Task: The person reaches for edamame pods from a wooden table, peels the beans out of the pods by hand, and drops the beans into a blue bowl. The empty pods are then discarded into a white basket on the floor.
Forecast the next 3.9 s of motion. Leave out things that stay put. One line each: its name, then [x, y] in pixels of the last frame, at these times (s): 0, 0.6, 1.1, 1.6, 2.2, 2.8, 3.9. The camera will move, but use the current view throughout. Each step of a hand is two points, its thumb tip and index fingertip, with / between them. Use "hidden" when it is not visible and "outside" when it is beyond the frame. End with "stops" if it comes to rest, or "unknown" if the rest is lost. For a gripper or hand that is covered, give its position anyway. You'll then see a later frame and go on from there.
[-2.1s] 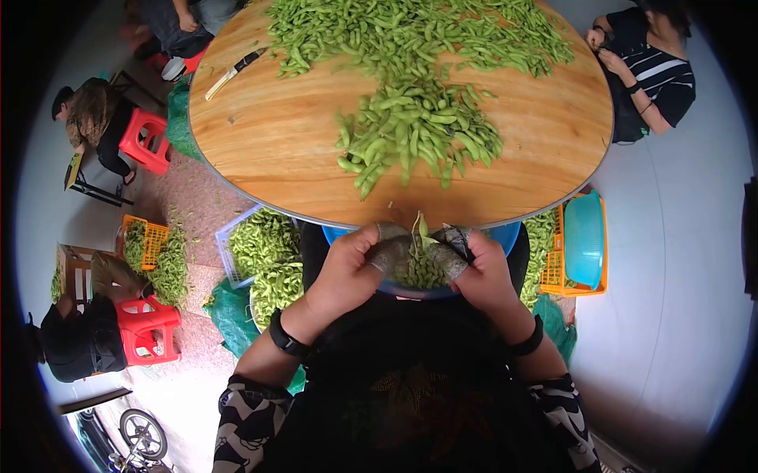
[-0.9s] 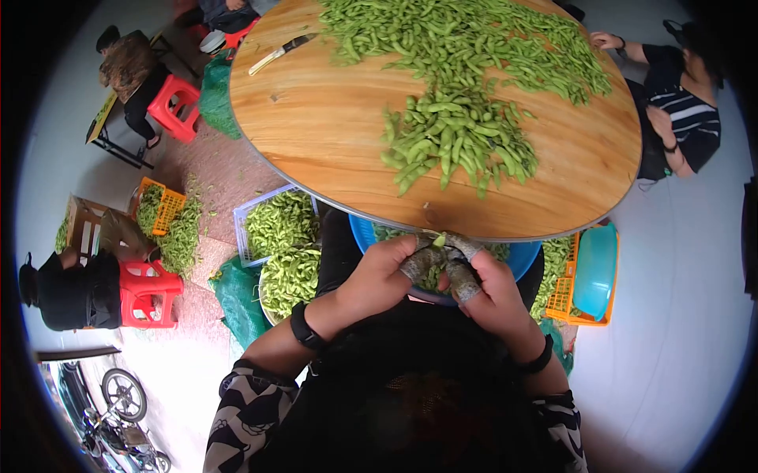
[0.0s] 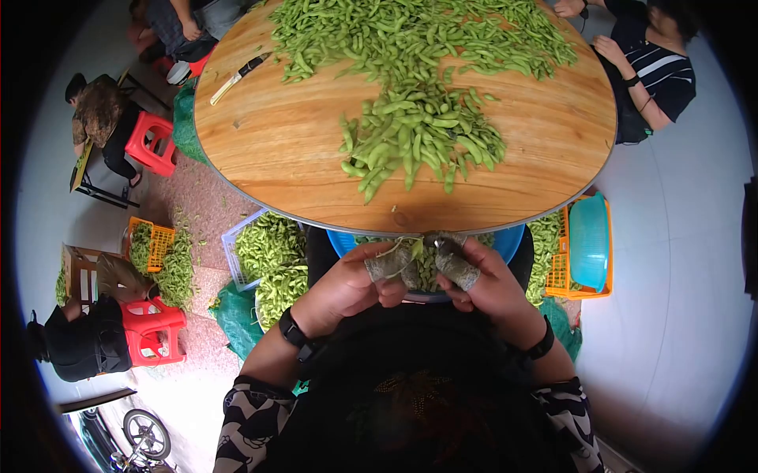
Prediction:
green edamame pod: [417, 248] [425, 258] [427, 266] hidden hidden hidden hidden
green edamame pod: hidden hidden hidden [454, 180] [434, 249] [421, 241] [418, 244]
left hand: [397, 255]/[416, 262] [409, 271]/[415, 281] [411, 272]/[416, 284] [250, 243]/[240, 233] [418, 271]/[430, 267] [404, 259]/[411, 249] [410, 258]/[408, 267]
right hand: [440, 263]/[429, 252] [439, 265]/[433, 267] [435, 271]/[434, 272] [449, 199]/[462, 182] [445, 260]/[442, 234] [439, 265]/[424, 231] [436, 267]/[425, 248]

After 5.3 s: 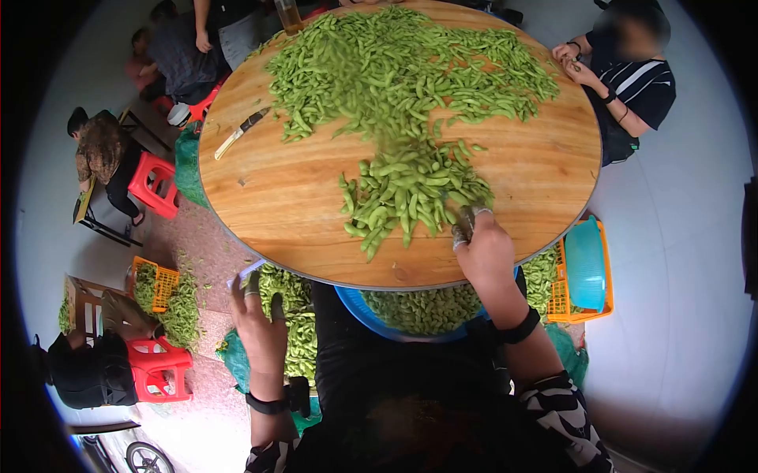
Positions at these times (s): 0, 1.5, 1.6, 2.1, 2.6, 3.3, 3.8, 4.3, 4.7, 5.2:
green edamame pod: [459, 220] [429, 273] [428, 281] [426, 300] [429, 291] [422, 303] [419, 309] [377, 280] hidden hidden
green edamame pod: hidden hidden hidden hidden hidden hidden hidden hidden [462, 244] [428, 292]
left hand: [270, 295]/[253, 272] [421, 306]/[431, 291] [407, 309]/[414, 296] [419, 313]/[416, 307] [419, 305]/[420, 297] [408, 316]/[411, 308] [420, 321]/[435, 326] [346, 293]/[353, 299] [250, 303]/[242, 306] [379, 275]/[375, 264]
right hand: [460, 234]/[473, 219] [447, 304]/[434, 272] [443, 303]/[431, 274] [442, 315]/[433, 307] [447, 311]/[437, 296] [447, 314]/[449, 296] [429, 299]/[426, 300] [447, 272]/[457, 258] [464, 233]/[475, 221] [433, 300]/[436, 281]

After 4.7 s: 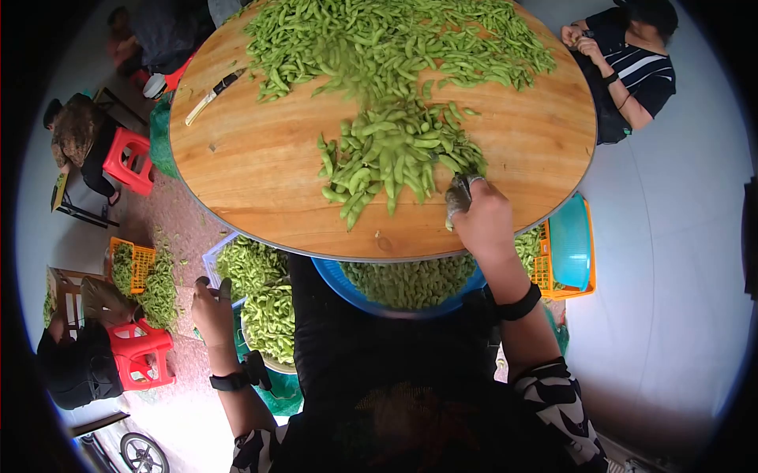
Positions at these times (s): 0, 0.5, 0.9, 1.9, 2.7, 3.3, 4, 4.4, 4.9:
green edamame pod: [452, 213] [415, 265] [533, 261] hidden hidden hidden hidden hidden hidden
green edamame pod: hidden hidden hidden [416, 228] [410, 267] [403, 272] [415, 287] [412, 287] [309, 272]
left hand: [222, 279]/[213, 283] [361, 246]/[357, 234] [377, 227]/[374, 220] [406, 260]/[411, 249] [399, 289]/[397, 279] [391, 286]/[387, 284] [387, 304]/[401, 301] [389, 304]/[403, 301] [298, 291]/[306, 267]
right hand: [455, 201]/[467, 189] [420, 274]/[424, 253] [533, 265]/[541, 255] [441, 255]/[431, 227] [428, 294]/[416, 285] [420, 296]/[407, 282] [415, 294]/[428, 264] [418, 299]/[432, 278] [438, 289]/[433, 270]

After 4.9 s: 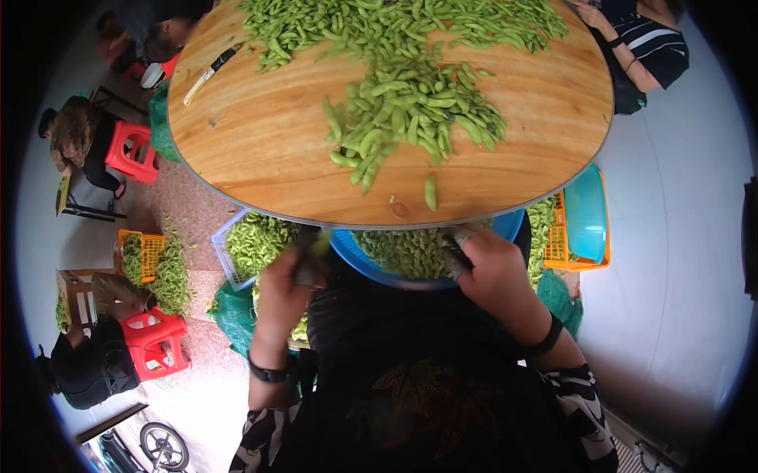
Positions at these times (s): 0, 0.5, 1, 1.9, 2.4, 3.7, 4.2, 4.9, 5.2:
plump green edamame pod: [430, 193] [426, 197] [417, 221] [416, 230] [423, 220] [307, 241] hidden hidden hidden
curved green edamame pod: hidden hidden [423, 173] [423, 173] [423, 173] [423, 173] [416, 217] [405, 226] [411, 233]
left hand: [308, 265]/[316, 238] [312, 252]/[311, 229] [411, 244]/[416, 237] [395, 245]/[399, 229] [400, 241]/[404, 226] [287, 234]/[296, 236] [358, 241]/[350, 229] [408, 252]/[414, 247] [408, 250]/[407, 236]
right hand: [458, 258]/[454, 237] [432, 191]/[451, 178] [441, 253]/[432, 225] [430, 254]/[417, 241] [435, 262]/[423, 237] [426, 248]/[439, 239] [417, 196]/[430, 190] [435, 265]/[422, 245] [431, 256]/[415, 226]

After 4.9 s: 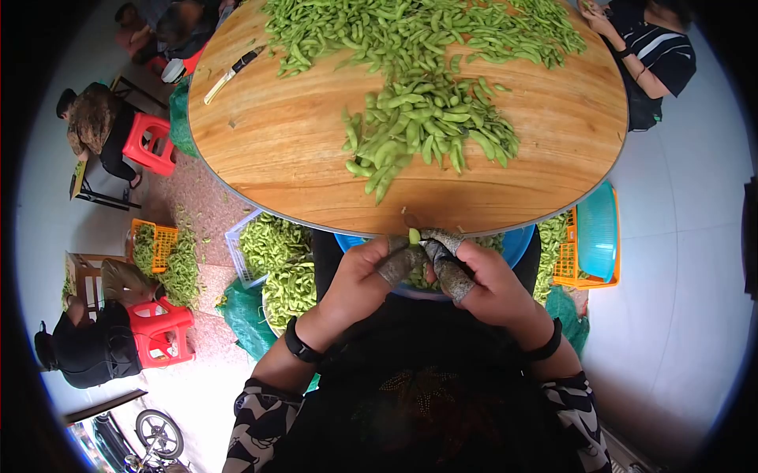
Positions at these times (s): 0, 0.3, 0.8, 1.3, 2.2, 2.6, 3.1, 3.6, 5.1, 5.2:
curved green edamame pod: [415, 238] [420, 244] [423, 241] [436, 253] hidden hidden hidden hidden hidden hidden
green edamame pod: hidden hidden hidden hidden hidden [429, 170] [435, 180] [423, 186] [434, 282] [427, 272]
left hand: [415, 263]/[421, 258] [416, 261]/[416, 248] [414, 255]/[409, 240] [420, 283]/[426, 279] [297, 242]/[287, 222] [407, 192]/[409, 173] [430, 205]/[431, 187] [420, 207]/[423, 199] [419, 298]/[423, 293] [410, 289]/[410, 285]
right hand: [441, 277]/[429, 257] [437, 268]/[424, 239] [440, 269]/[426, 257] [443, 272]/[452, 240] [398, 151]/[407, 138] [444, 170]/[447, 160] [442, 182]/[439, 164] [447, 218]/[437, 201] [449, 282]/[453, 268] [456, 281]/[463, 268]

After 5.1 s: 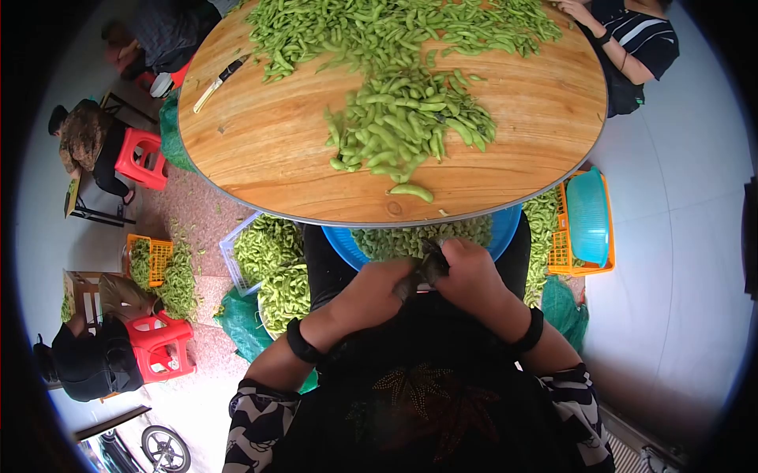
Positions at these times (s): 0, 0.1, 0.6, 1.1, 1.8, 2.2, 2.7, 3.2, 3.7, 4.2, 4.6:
green edamame pod: [420, 267] [413, 258] [411, 275] [369, 263] [408, 257] [415, 259] hidden hidden hidden hidden hidden
long curved edamame pod: [411, 190] [411, 190] [411, 190] [411, 190] [411, 190] [411, 190] [411, 190] [414, 250] [409, 228] [408, 238] [412, 239]
left hand: [407, 283]/[411, 278] [397, 274]/[397, 270] [407, 290]/[409, 294] [351, 282]/[360, 283] [406, 250]/[417, 263] [408, 260]/[409, 265] [293, 280]/[284, 271] [392, 271]/[412, 263] [405, 247]/[411, 246] [403, 269]/[405, 262] [410, 250]/[397, 247]
right hand: [437, 266]/[439, 252] [444, 266]/[449, 252] [417, 279]/[417, 278] [403, 272]/[405, 256] [420, 271]/[428, 242] [429, 267]/[441, 248] [432, 213]/[437, 192] [435, 254]/[425, 224] [432, 264]/[428, 260] [429, 254]/[412, 242] [427, 257]/[411, 239]

